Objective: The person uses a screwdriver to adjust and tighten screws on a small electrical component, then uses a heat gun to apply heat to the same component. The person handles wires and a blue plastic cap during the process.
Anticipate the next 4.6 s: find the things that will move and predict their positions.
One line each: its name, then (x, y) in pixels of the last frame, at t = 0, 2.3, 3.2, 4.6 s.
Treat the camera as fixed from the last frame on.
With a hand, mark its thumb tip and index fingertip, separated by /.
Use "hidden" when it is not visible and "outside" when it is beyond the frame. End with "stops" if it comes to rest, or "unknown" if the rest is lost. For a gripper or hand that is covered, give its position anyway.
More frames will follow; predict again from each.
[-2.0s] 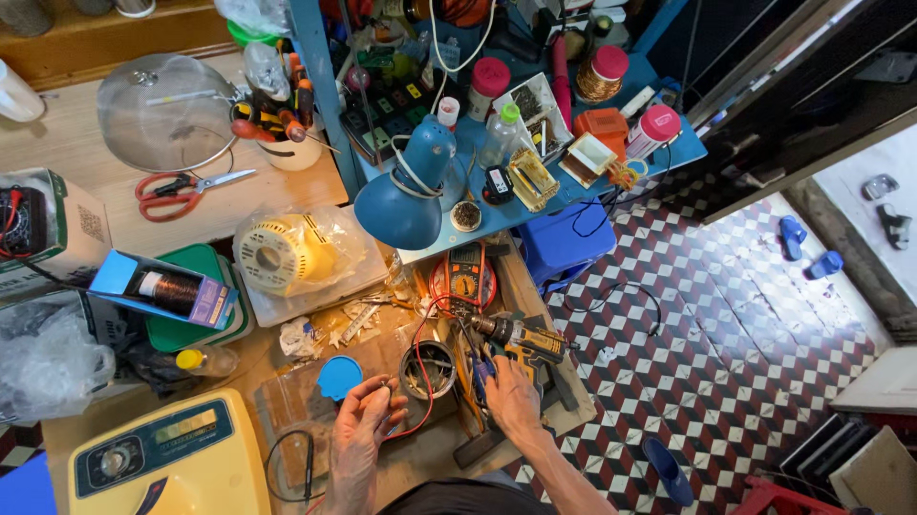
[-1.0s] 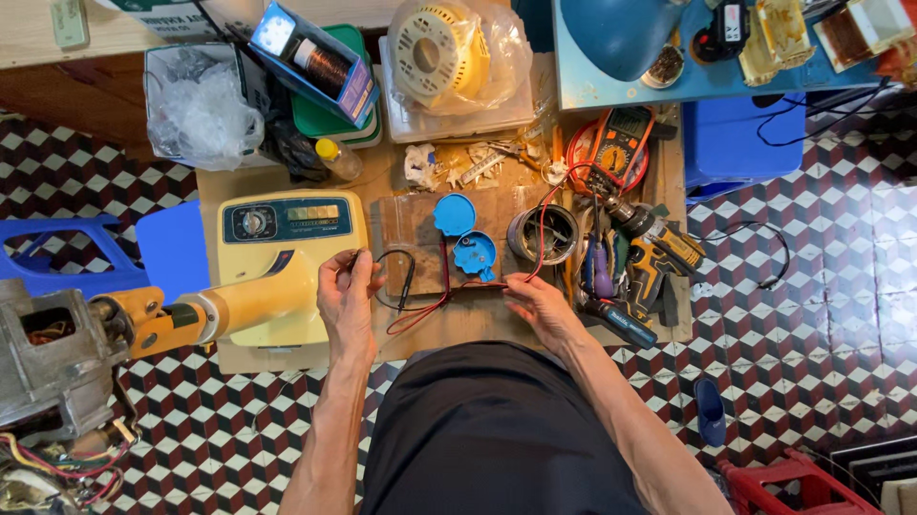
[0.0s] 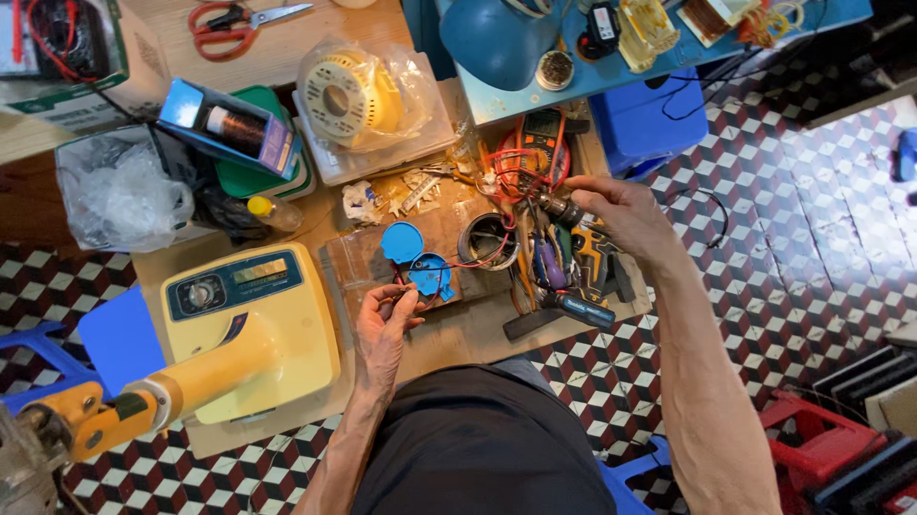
yellow and black cordless drill: (585, 229) (586, 134) (591, 125) (591, 125)
white transformer bobbin with yellow wires: (712, 16) (712, 16) (712, 16) outside
red multimeter probe lead: (407, 276) (437, 253) stops
left hand: (407, 296)/(403, 289) (489, 232)/(475, 231) (516, 246)/(496, 247) (571, 206)/(554, 216)
right hand: (593, 193)/(583, 179) (620, 100)/(634, 87) (824, 59)/(847, 34) outside

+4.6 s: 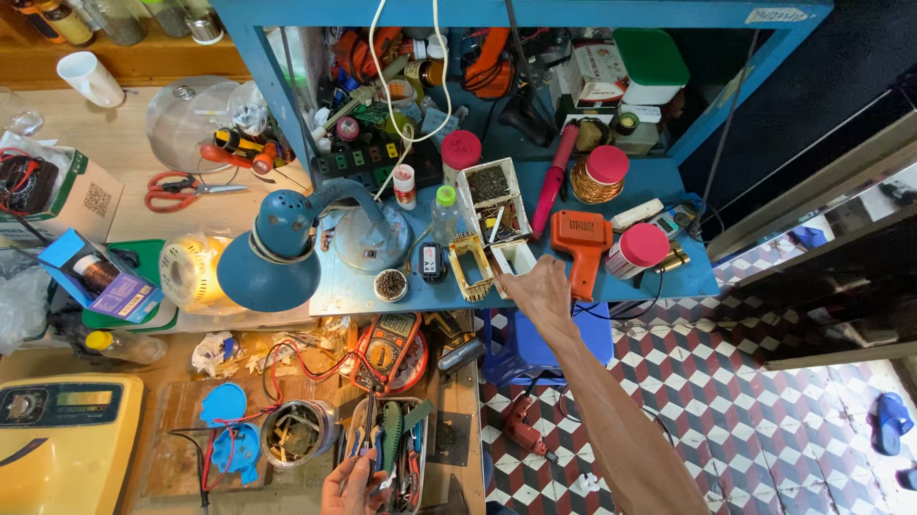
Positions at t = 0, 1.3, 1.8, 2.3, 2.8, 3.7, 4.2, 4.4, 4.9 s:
orange soldering gun: (580, 239) (580, 239) (582, 241) (579, 252) (592, 256) (712, 267) (637, 242) (634, 247) outside
white jar with pink lid: (638, 250) (638, 250) (638, 250) (638, 250) (638, 250) (645, 238) (589, 216) (571, 216) (571, 216)
yellowed transformer bobbin: (471, 266) (465, 249) (468, 257) stops
white transformer bobbin with yellow wires: (514, 260) (502, 241) stops
left hand: (365, 439)/(357, 442) (356, 456)/(349, 456) (363, 454)/(354, 459) (385, 454)/(390, 452) (404, 456)/(390, 457) (423, 430)/(425, 430) (403, 443)/(407, 443) (402, 451)/(404, 452) (431, 459)/(426, 454)
right hand: (497, 273)/(542, 266) (440, 297)/(452, 262) (564, 264)/(604, 253) (566, 282)/(624, 252) (600, 293)/(635, 248) (669, 272)/(667, 264) (605, 240)/(618, 219) (601, 248)/(610, 231) outside

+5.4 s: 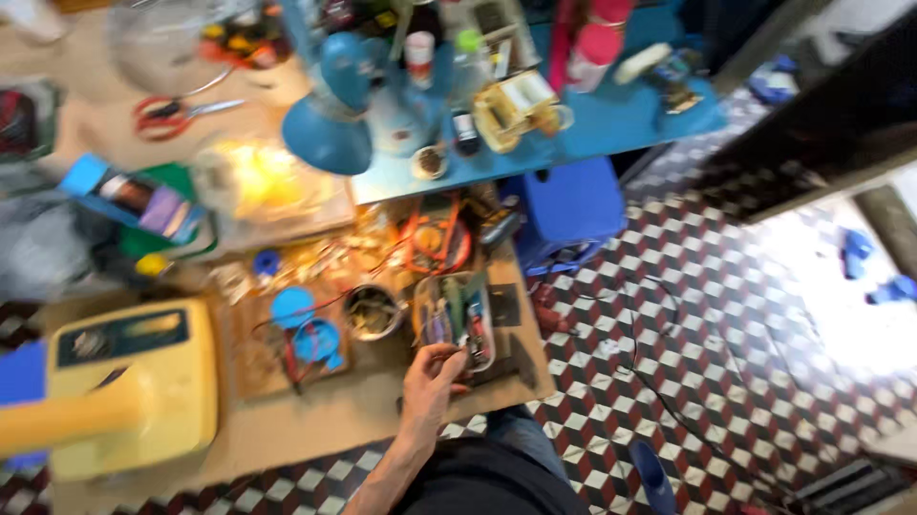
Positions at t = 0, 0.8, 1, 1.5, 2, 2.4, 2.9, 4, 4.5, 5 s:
orange soldering gun: (754, 314) (500, 290) (491, 301) (466, 277) (460, 203) (464, 212) (461, 222) (465, 208) (442, 213) (415, 209)
left hand: (459, 353)/(458, 347) (316, 449)/(320, 441) (325, 464)/(315, 456) (275, 409)/(272, 403) (279, 363)/(281, 357) (284, 261)/(303, 257) (318, 190)/(337, 202) (309, 270)/(327, 283) (287, 231)/(299, 234) (356, 114)/(288, 31)
right hand: (848, 397)/(870, 391) (461, 317)/(465, 321) (473, 325)/(460, 315) (437, 291)/(462, 270) (420, 203)/(454, 183) (428, 213)/(451, 192) (423, 220)/(435, 211) (426, 210)/(436, 205) (402, 214)/(415, 195) (376, 203)/(400, 174)

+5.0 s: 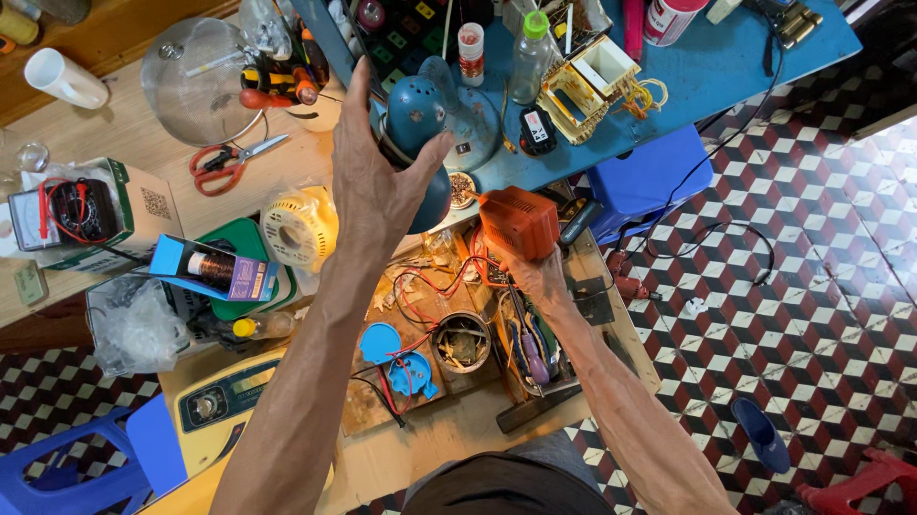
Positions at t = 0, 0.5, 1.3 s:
orange soldering gun: (519, 223) (571, 279) (536, 385)
blue desk lamp: (415, 157) (399, 179) (399, 179)
left hand: (450, 140)/(361, 60) (399, 319)/(351, 283) (532, 418)/(518, 374)
right hand: (476, 227)/(492, 185) (567, 294)/(597, 272) (563, 398)/(567, 349)

